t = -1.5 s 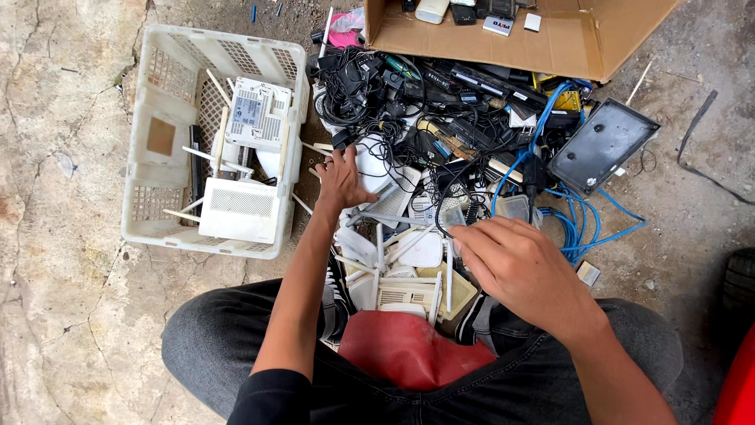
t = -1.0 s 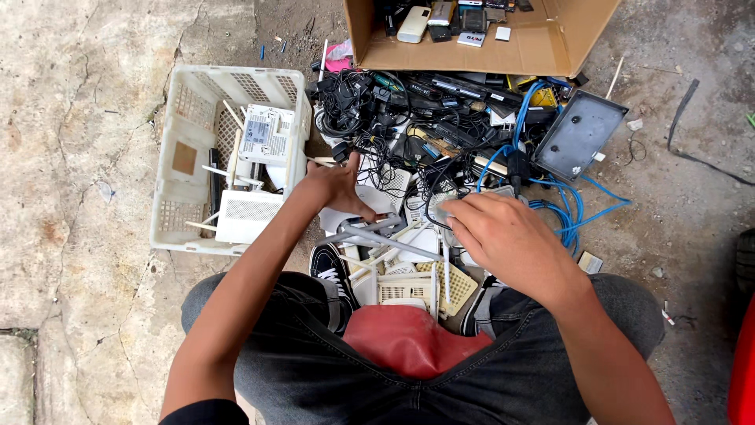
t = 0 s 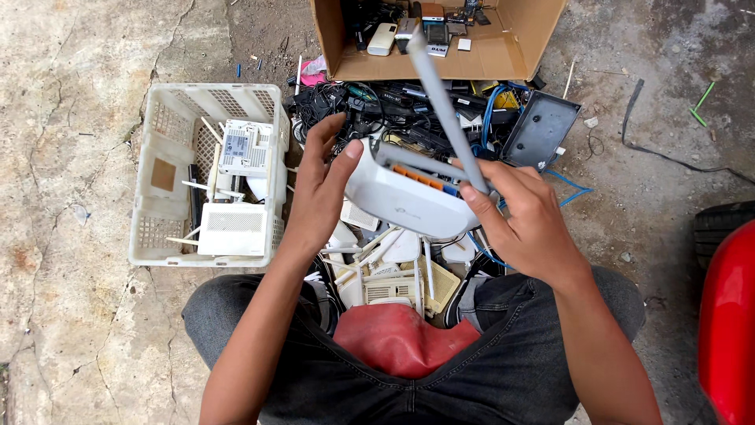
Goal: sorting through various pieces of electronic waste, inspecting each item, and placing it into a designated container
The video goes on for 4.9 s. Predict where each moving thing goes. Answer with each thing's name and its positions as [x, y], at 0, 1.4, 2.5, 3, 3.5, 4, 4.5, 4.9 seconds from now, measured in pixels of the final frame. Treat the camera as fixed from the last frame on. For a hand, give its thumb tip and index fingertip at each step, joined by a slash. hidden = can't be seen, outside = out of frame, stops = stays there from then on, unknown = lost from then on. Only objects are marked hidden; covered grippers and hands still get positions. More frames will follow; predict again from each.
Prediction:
white TP-Link router with grey antennas: [409, 198] [429, 224] [418, 217] [425, 192] [419, 202] [421, 228] [413, 243] [412, 240]
left hand: [358, 140]/[341, 113] [417, 186]/[404, 195] [351, 134]/[363, 165] [353, 151]/[369, 139] [370, 154]/[371, 126] [365, 161]/[376, 150] [346, 157]/[374, 161] [343, 156]/[368, 167]
right hand: [465, 187]/[451, 164] [483, 137]/[482, 146] [452, 164]/[448, 140] [504, 139]/[493, 124] [482, 147]/[473, 124] [480, 163]/[456, 146] [480, 168]/[446, 170] [474, 167]/[445, 167]

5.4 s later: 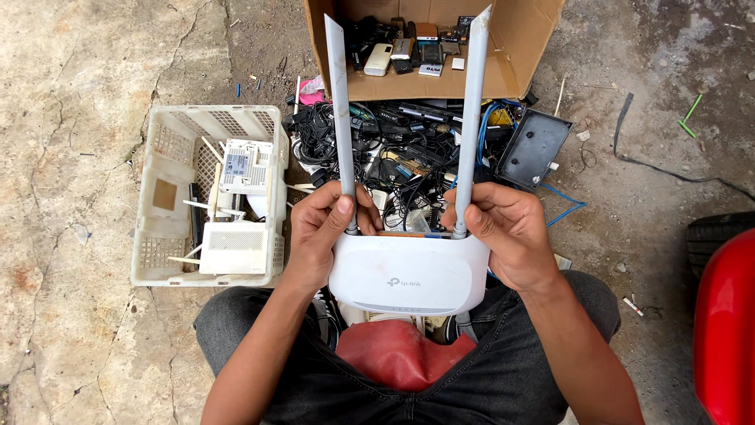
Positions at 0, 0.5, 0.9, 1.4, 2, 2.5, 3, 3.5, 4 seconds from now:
white TP-Link router with grey antennas: [408, 274] [410, 260] [408, 262] [401, 254] [409, 262] [413, 256] [426, 224] [423, 196] [411, 137]
left hand: [348, 196]/[370, 202] [355, 195]/[373, 195] [362, 199]/[357, 163] [365, 211]/[358, 169] [343, 181]/[353, 167] [334, 183]/[314, 138] [375, 218]/[383, 186] [361, 209]/[361, 213] [362, 192]/[357, 213]
right hand: [466, 210]/[449, 196] [459, 203]/[455, 162] [460, 206]/[464, 159] [446, 200]/[429, 170] [466, 205]/[461, 157] [458, 197]/[440, 185] [488, 178]/[454, 171] [496, 163]/[448, 175] [447, 184]/[443, 188]

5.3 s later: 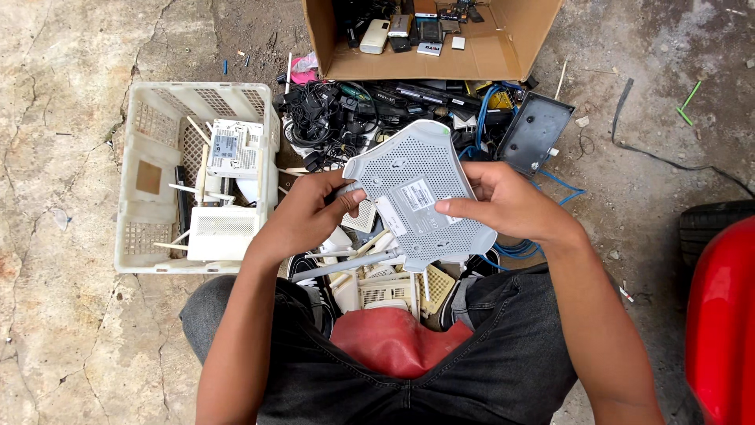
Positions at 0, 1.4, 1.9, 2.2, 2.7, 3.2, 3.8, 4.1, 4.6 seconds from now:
white TP-Link router with grey antennas: [419, 195] [418, 197] [413, 230] stops
left hand: [362, 189]/[360, 206] [358, 183]/[366, 156] [342, 178]/[383, 170] [343, 181]/[385, 177] [344, 183]/[384, 183] [345, 180]/[384, 182] stops
right hand: [436, 211]/[425, 187] [481, 159]/[471, 130] [472, 168]/[447, 154] [473, 173]/[443, 160] [476, 172]/[450, 166] [476, 171]/[452, 169] [474, 169]/[451, 168] [473, 169]/[450, 167] [468, 167]/[444, 164]

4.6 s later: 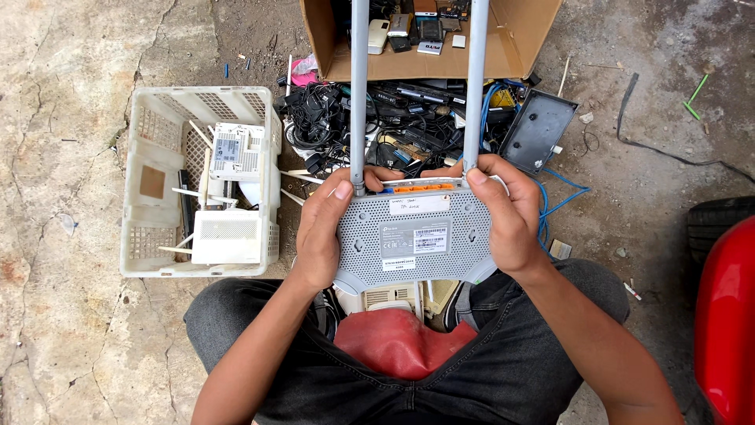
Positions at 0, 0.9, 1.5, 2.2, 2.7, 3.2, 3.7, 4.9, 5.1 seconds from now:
white TP-Link router with grey antennas: [414, 234] [384, 224] [392, 227] [399, 192] [336, 183] [221, 209] [194, 204] [185, 227] [185, 227]
left hand: [343, 183]/[380, 184] [391, 207]/[427, 233] [355, 170]/[382, 168] [370, 177]/[362, 148] [316, 186]/[303, 159] [210, 220]/[188, 214] [169, 200]/[160, 187] [298, 182]/[298, 181] [338, 178]/[338, 174]
right hand: [467, 170]/[443, 168] [431, 219]/[411, 188] [419, 212]/[402, 178] [446, 160]/[445, 130] [387, 149]/[391, 117] [237, 186]/[243, 159] [216, 204]/[232, 182] [302, 174]/[295, 167] [345, 179]/[340, 174]

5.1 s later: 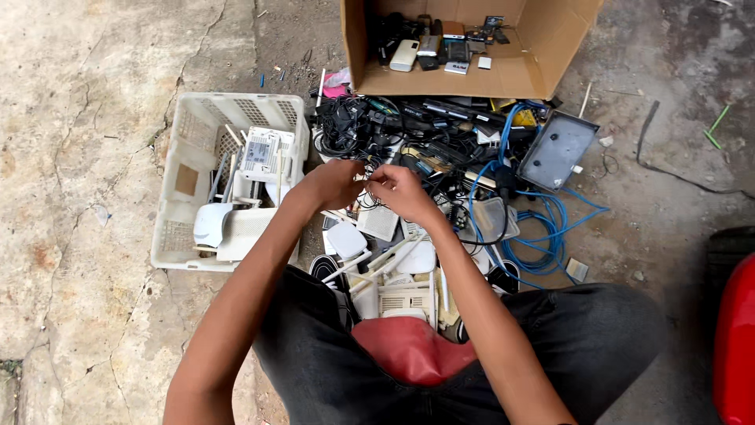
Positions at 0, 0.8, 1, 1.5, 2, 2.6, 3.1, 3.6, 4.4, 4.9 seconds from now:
small white Tenda router with white antennas: [346, 240] [341, 242] [342, 245] [344, 242] [373, 221] [476, 224] [479, 156] [456, 155] [446, 166] [449, 167]
left hand: [364, 184]/[364, 180] [365, 243]/[359, 236] [365, 256]/[346, 220] [351, 236]/[352, 223] [392, 238]/[367, 201] [468, 274]/[466, 210] [428, 190]/[339, 137] [387, 156]/[383, 138] [382, 160]/[375, 143] [345, 150]/[344, 144]
right hand: [371, 185]/[367, 180] [391, 218]/[390, 219] [368, 225]/[369, 225] [350, 231]/[354, 230] [379, 217]/[381, 211] [475, 204]/[469, 172] [500, 167]/[513, 141] [548, 156]/[527, 142] [520, 166]/[528, 130] [505, 174]/[507, 125]

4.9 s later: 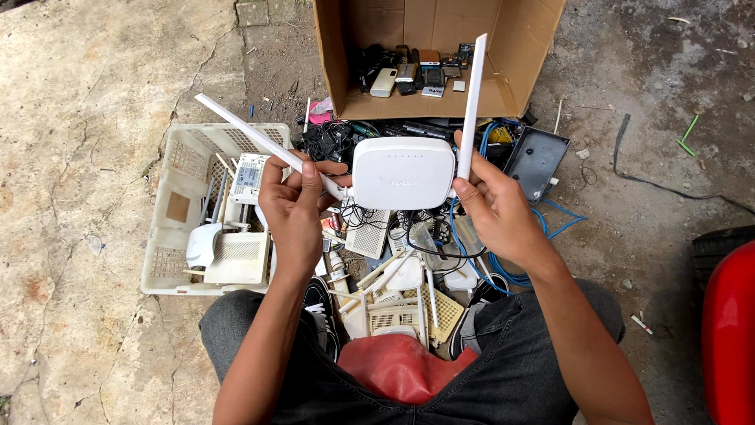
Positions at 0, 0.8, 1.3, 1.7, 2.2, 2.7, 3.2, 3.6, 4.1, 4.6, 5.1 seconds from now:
small white Tenda router with white antennas: [403, 174] [402, 170] [415, 165] [410, 168] [403, 163] [390, 167] [385, 171] [399, 162] [403, 173] [409, 183] [424, 191]
left hand: [308, 162]/[308, 157] [342, 174]/[338, 143] [345, 171]/[345, 166] [330, 155]/[351, 170] [319, 155]/[318, 158] [312, 147]/[297, 156] [311, 147]/[291, 158] [320, 151]/[306, 148] [326, 156]/[326, 136] [354, 174]/[342, 147] [372, 186]/[358, 149]
right hand: [460, 180]/[459, 136] [483, 161]/[490, 153] [504, 145]/[504, 143] [513, 147]/[501, 148] [496, 153]/[489, 152] [478, 159]/[467, 162] [470, 163]/[458, 169] [488, 152]/[474, 162] [492, 151]/[483, 156] [479, 161]/[461, 151] [489, 174]/[461, 166]

